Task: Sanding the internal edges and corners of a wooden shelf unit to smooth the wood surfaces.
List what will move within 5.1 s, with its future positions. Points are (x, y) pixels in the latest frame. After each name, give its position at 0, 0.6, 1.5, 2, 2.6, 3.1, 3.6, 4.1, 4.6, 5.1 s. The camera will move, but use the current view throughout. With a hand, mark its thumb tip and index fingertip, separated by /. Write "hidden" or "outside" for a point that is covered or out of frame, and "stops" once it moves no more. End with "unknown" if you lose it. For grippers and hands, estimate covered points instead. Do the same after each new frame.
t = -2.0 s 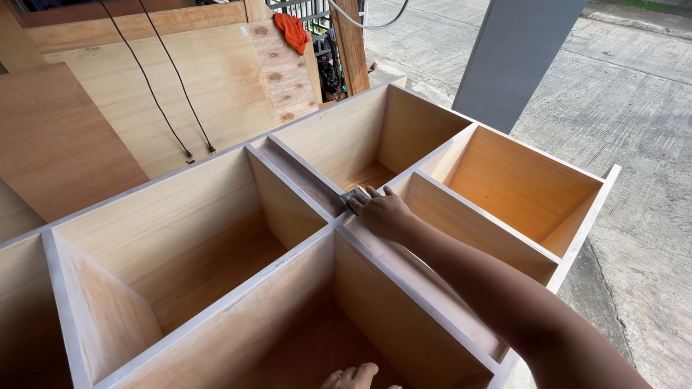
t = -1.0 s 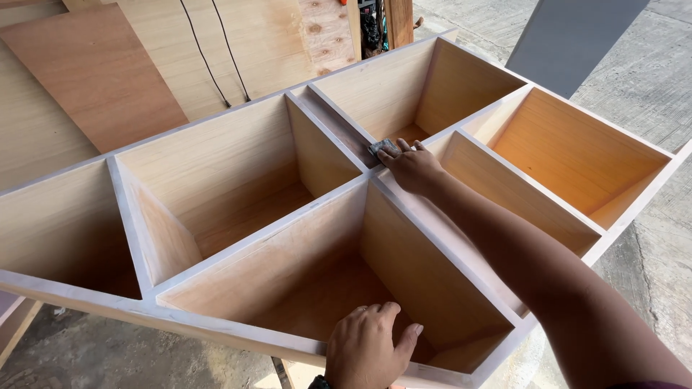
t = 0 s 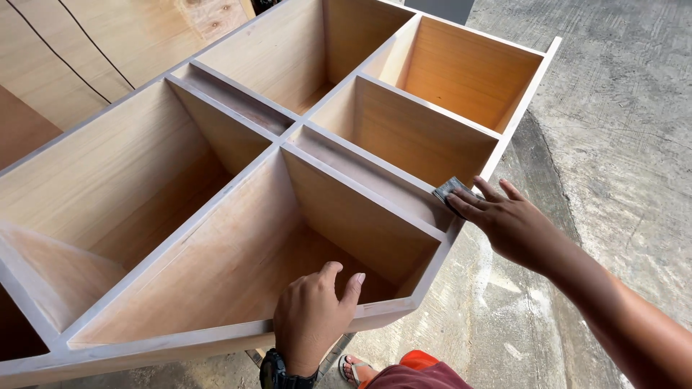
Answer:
folded gray sandpaper: (452, 192) (454, 191) (449, 212) (495, 228) (464, 276) (474, 291) (450, 254) (413, 307) (420, 293) (410, 304)
left hand: (359, 279)/(339, 274) (357, 275)/(339, 269) (364, 288)/(349, 282) (362, 293)/(342, 299) (359, 292)/(342, 297) (363, 291)/(351, 279) (365, 290)/(350, 283) (366, 289)/(353, 283) (366, 291)/(352, 291) (366, 291)/(352, 290)
right hand: (503, 221)/(448, 200) (473, 231)/(455, 197) (462, 257)/(443, 215) (499, 263)/(487, 223) (474, 295)/(474, 277) (478, 300)/(482, 286) (452, 262)/(455, 246) (410, 336)/(421, 297) (418, 323)/(432, 282) (413, 341)/(420, 294)

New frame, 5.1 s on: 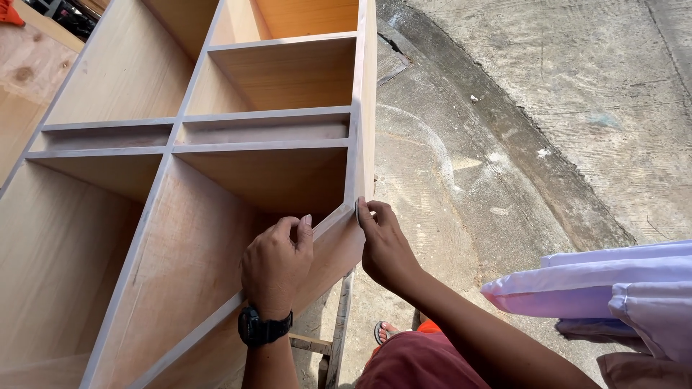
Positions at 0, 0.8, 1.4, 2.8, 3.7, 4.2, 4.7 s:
folded gray sandpaper: (359, 212) (366, 151) (366, 148) (360, 170) (361, 136) (364, 131) (365, 176)
left hand: (305, 219)/(299, 227) (309, 218)/(304, 226) (359, 195)/(342, 199) (358, 205)/(338, 207) (352, 212)/(335, 204) (355, 204)/(339, 204) (357, 203)/(341, 203)
right hand: (378, 238)/(362, 199) (376, 173)/(367, 146) (373, 174)/(366, 145) (360, 203)/(363, 167) (362, 169)/(363, 130) (373, 165)/(363, 129) (367, 210)/(368, 174)

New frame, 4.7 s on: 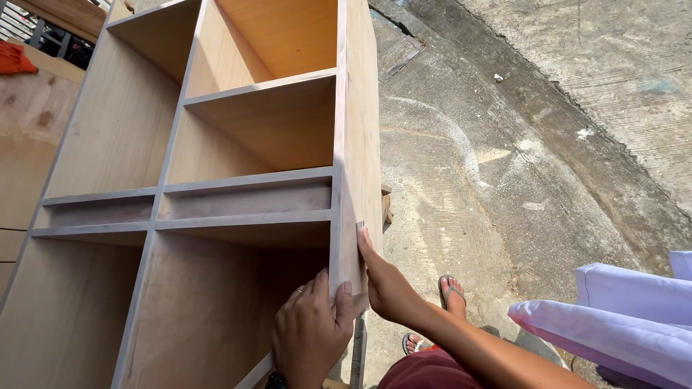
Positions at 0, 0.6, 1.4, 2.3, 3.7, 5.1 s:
folded gray sandpaper: (361, 234) (363, 215) (365, 214) (365, 219) (365, 265) (343, 260)
left hand: (346, 287)/(331, 280) (345, 286)/(330, 281) (346, 286)/(332, 295) (347, 287)/(331, 294) (346, 285)/(331, 291) (285, 302)/(307, 270)
right hand: (366, 273)/(363, 233) (372, 244)/(365, 207) (379, 249)/(368, 208) (390, 257)/(367, 215) (377, 313)/(368, 265) (360, 306)/(345, 274)

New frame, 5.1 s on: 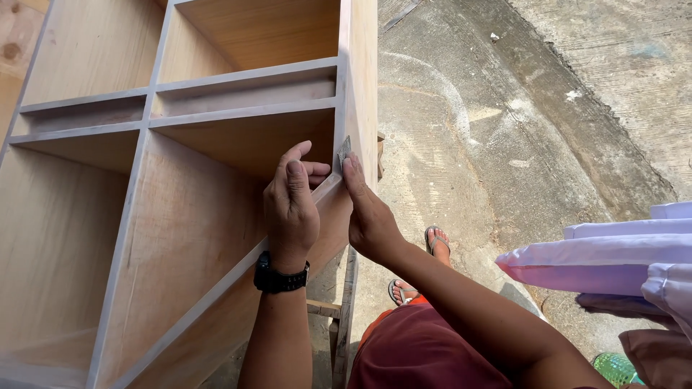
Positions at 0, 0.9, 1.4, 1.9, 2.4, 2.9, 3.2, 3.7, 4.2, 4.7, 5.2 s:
folded gray sandpaper: (344, 153) (349, 160) (341, 150) (389, 214) (360, 178) (362, 190) (349, 153) (356, 140) (353, 161) (358, 163) (361, 165)
left hand: (290, 164)/(311, 146) (289, 163)/(315, 151) (291, 161)/(314, 151) (306, 165)/(311, 157) (320, 168)/(314, 159) (327, 205)/(320, 187) (326, 207)/(317, 186) (327, 207)/(317, 186) (327, 209)/(317, 187) (330, 209)/(317, 187) (324, 212)/(336, 170)
right hand: (359, 203)/(347, 163) (366, 216)/(346, 165) (366, 202)/(342, 161) (406, 233)/(387, 201) (365, 202)/(366, 155) (367, 207)/(365, 165) (360, 206)/(353, 152) (364, 195)/(361, 146) (361, 206)/(359, 156) (366, 217)/(365, 167) (365, 207)/(366, 160)

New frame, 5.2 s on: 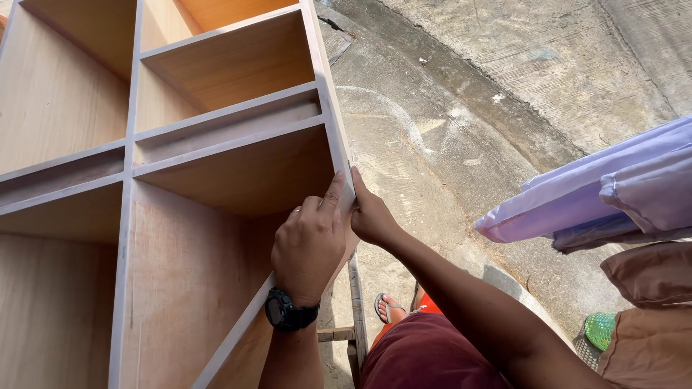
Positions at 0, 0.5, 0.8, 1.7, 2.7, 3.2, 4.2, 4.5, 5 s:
right hand: (364, 212)/(355, 169) (368, 228)/(360, 185) (366, 219)/(359, 176) (370, 230)/(359, 188) (370, 229)/(361, 194) (367, 221)/(351, 190) (372, 229)/(355, 193) (377, 240)/(362, 200) (368, 230)/(362, 192)

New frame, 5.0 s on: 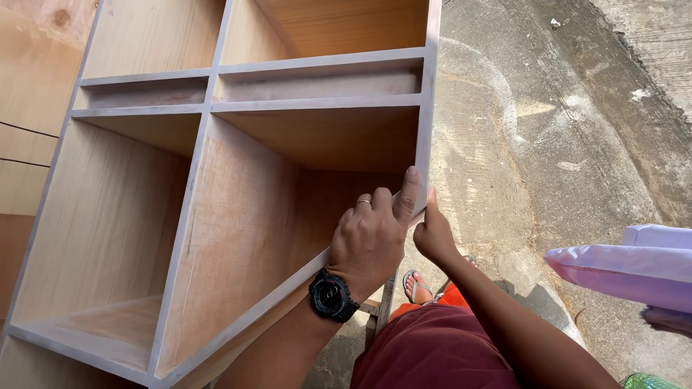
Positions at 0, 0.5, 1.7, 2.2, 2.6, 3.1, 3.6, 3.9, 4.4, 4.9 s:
left hand: (400, 212)/(413, 169) (394, 215)/(414, 169) (390, 218)/(413, 169) (389, 221)/(413, 169) (389, 222)/(413, 170) (390, 220)/(412, 171) (392, 213)/(410, 171) (389, 215)/(410, 170) (393, 208)/(410, 169) (390, 219)/(411, 170)
right hand: (424, 227)/(431, 183) (423, 230)/(429, 193) (429, 234)/(428, 200) (428, 233)/(430, 199) (428, 234)/(428, 201) (425, 235)/(426, 206) (432, 241)/(429, 209) (431, 242)/(429, 211) (427, 232)/(427, 202) (423, 239)/(426, 209)

